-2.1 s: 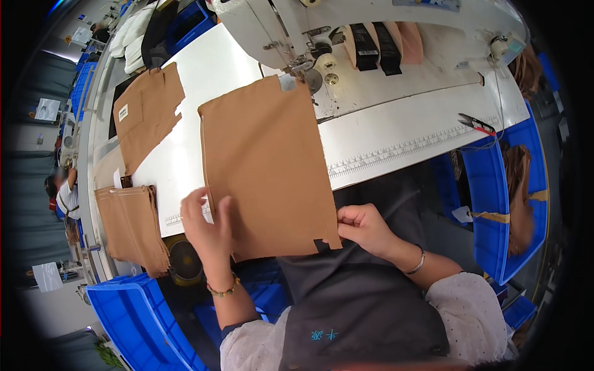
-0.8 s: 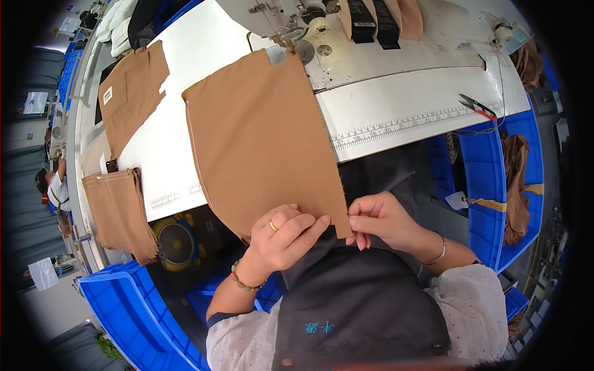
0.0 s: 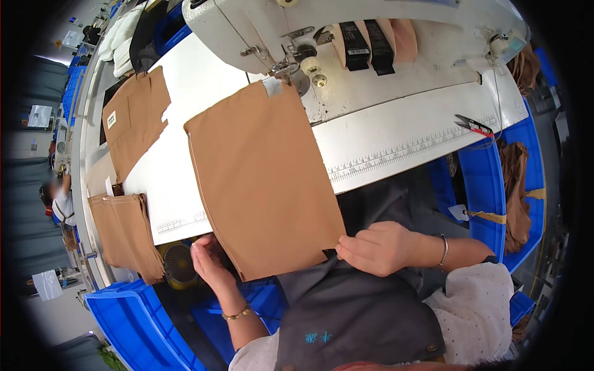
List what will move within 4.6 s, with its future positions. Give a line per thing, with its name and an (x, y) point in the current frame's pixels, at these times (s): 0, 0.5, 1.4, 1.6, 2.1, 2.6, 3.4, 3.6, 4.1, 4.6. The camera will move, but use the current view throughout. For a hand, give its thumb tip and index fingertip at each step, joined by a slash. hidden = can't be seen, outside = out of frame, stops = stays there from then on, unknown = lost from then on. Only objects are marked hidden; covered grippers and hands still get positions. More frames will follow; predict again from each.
brown fabric bag lining: (262, 178) (261, 177) (249, 151) (247, 140) (240, 123) (233, 122) (212, 112) (209, 107) (205, 103) (205, 125)
left hand: (198, 241)/(207, 239) (215, 227)/(217, 235) (201, 180)/(200, 192) (198, 168)/(197, 181) (194, 143)/(191, 155) (192, 124)/(182, 123) (275, 128)/(292, 111) (268, 119)/(287, 106) (263, 109)/(269, 101) (255, 136)/(239, 123)
right hand: (346, 251)/(348, 247) (348, 243)/(352, 239) (337, 190)/(344, 187) (329, 178)/(325, 171) (316, 145)/(326, 142) (308, 126)/(312, 125) (323, 123)/(312, 119) (320, 115)/(320, 109) (320, 112)/(327, 108) (310, 176)/(288, 157)

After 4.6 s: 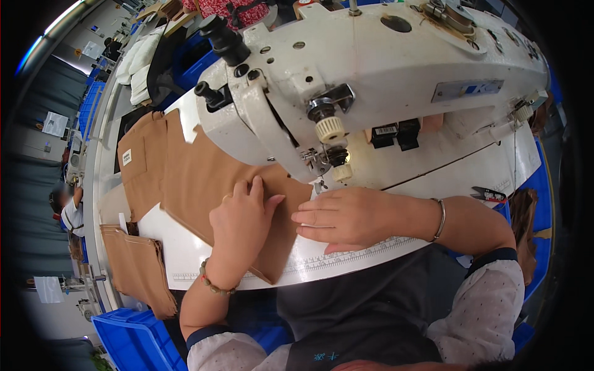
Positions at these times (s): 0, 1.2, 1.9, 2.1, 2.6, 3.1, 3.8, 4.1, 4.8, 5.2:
brown fabric bag lining: (223, 190) (237, 214) (232, 210) (231, 214) (248, 217) (251, 218) (255, 215) (253, 213) (240, 195) (222, 182)
left hand: (272, 200)/(256, 186) (303, 165)/(292, 161) (299, 162)/(296, 150) (299, 171)/(287, 156) (315, 258)/(314, 254) (312, 265)/(319, 259) (322, 267)/(326, 258) (330, 251)/(333, 223) (310, 203)/(320, 182) (301, 185)/(306, 171)
right hand: (325, 250)/(305, 232) (335, 220)/(330, 213) (339, 210)/(333, 203) (341, 227)/(334, 220) (341, 263)/(333, 256) (345, 263)/(336, 256) (352, 265)/(345, 260) (355, 266)/(353, 260) (342, 224)/(342, 219) (332, 198)/(337, 193)

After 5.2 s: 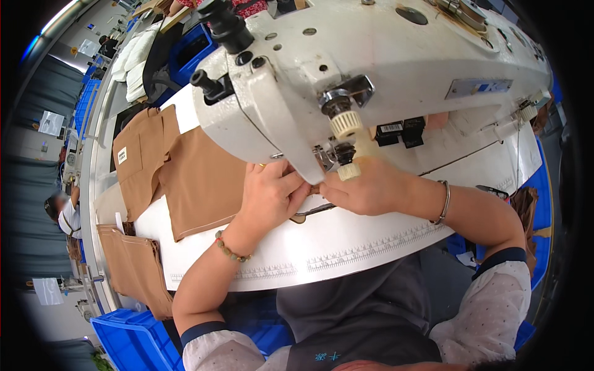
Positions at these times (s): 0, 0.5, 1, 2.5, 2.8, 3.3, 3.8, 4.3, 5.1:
brown fabric bag lining: (221, 180) (220, 177) (220, 177) (211, 173) (209, 174) (196, 165) (252, 274) (305, 261) (293, 295)
left hand: (303, 183)/(308, 168) (311, 193)/(315, 188) (304, 206)/(317, 189) (287, 183)/(301, 171) (290, 172)/(300, 163) (262, 177)/(250, 173) (221, 257)/(196, 258) (261, 268)/(235, 242) (255, 250)/(262, 245)
right hand: (335, 196)/(340, 191) (336, 189)/(336, 185) (347, 195)/(340, 189) (341, 176)/(342, 172) (340, 176)/(339, 171) (340, 175)/(344, 174) (276, 267)/(274, 203) (359, 270)/(346, 257) (326, 259)/(323, 251)

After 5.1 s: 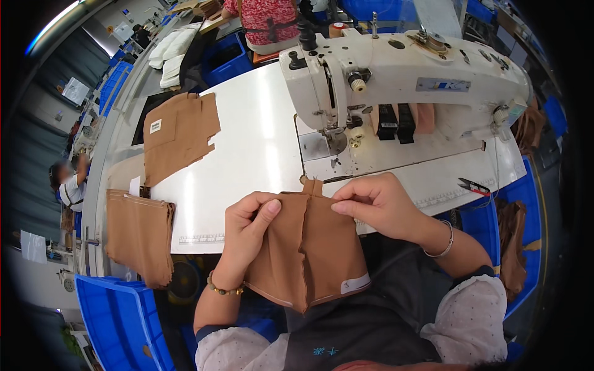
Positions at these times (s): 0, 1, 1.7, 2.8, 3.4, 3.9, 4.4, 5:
brown fabric bag lining: (304, 246) (275, 196) (279, 186) (261, 173) (246, 160) (246, 158) (261, 163) (265, 171)
left hand: (278, 202)/(283, 201) (316, 156)/(314, 154) (315, 145)/(312, 132) (317, 179)/(327, 160) (307, 150)/(308, 150) (311, 150)/(310, 150) (205, 135)/(196, 135) (305, 229)/(295, 213)
right hand: (336, 208)/(334, 205) (336, 204)/(338, 198) (342, 195)/(344, 185) (343, 195)/(339, 182) (335, 175)/(339, 173) (340, 177)/(342, 173) (343, 177)/(335, 163) (302, 206)/(289, 190)

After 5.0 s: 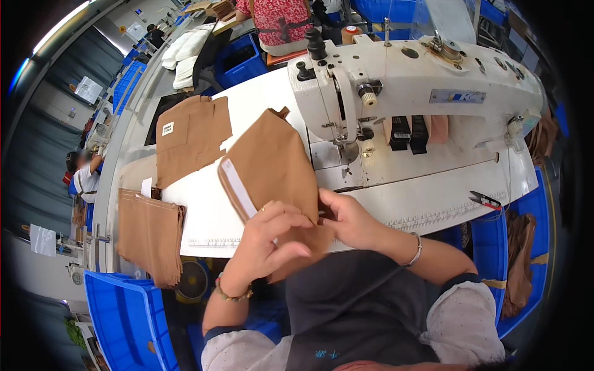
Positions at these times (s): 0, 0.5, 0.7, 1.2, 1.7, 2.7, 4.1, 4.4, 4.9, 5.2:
brown fabric bag lining: (274, 181) (281, 182) (275, 180) (286, 208) (285, 208) (248, 220) (289, 183) (291, 183) (271, 177) (264, 176)
left hand: (311, 240)/(302, 225) (295, 210)/(283, 207) (297, 210)/(292, 209) (262, 208)/(259, 204) (273, 211)/(275, 206) (258, 170)/(258, 174) (333, 148)/(332, 132) (312, 152)/(311, 135) (322, 191)/(336, 170) (329, 196)/(338, 173)
right hand: (310, 217)/(298, 201) (317, 219)/(309, 190) (304, 225)/(301, 201) (325, 215)/(325, 195) (331, 215)/(331, 211) (304, 239)/(303, 230) (351, 202)/(354, 198) (351, 204)/(355, 198) (352, 204)/(347, 192) (354, 209)/(349, 195)

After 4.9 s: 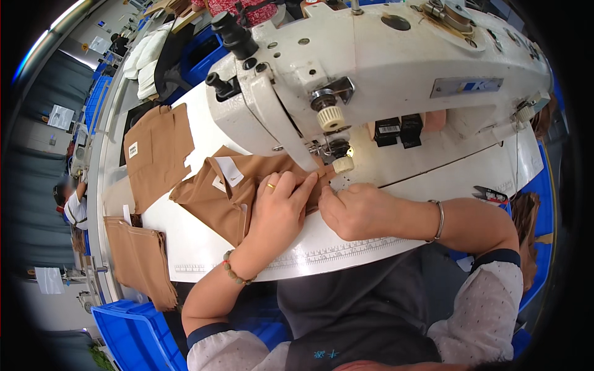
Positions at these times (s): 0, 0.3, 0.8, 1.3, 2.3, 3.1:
brown fabric bag lining: (239, 193) (233, 193) (223, 182) (215, 172) (238, 225) (293, 247)
left hand: (300, 199)/(313, 174) (309, 204)/(316, 179) (310, 184)/(312, 158) (303, 154)/(294, 153) (151, 267)/(132, 252) (194, 236)/(206, 233)
right hand: (336, 210)/(330, 197) (339, 215)/(332, 200) (335, 200)/(330, 185) (333, 189)/(336, 186) (335, 203)/(324, 193) (389, 191)/(386, 184)

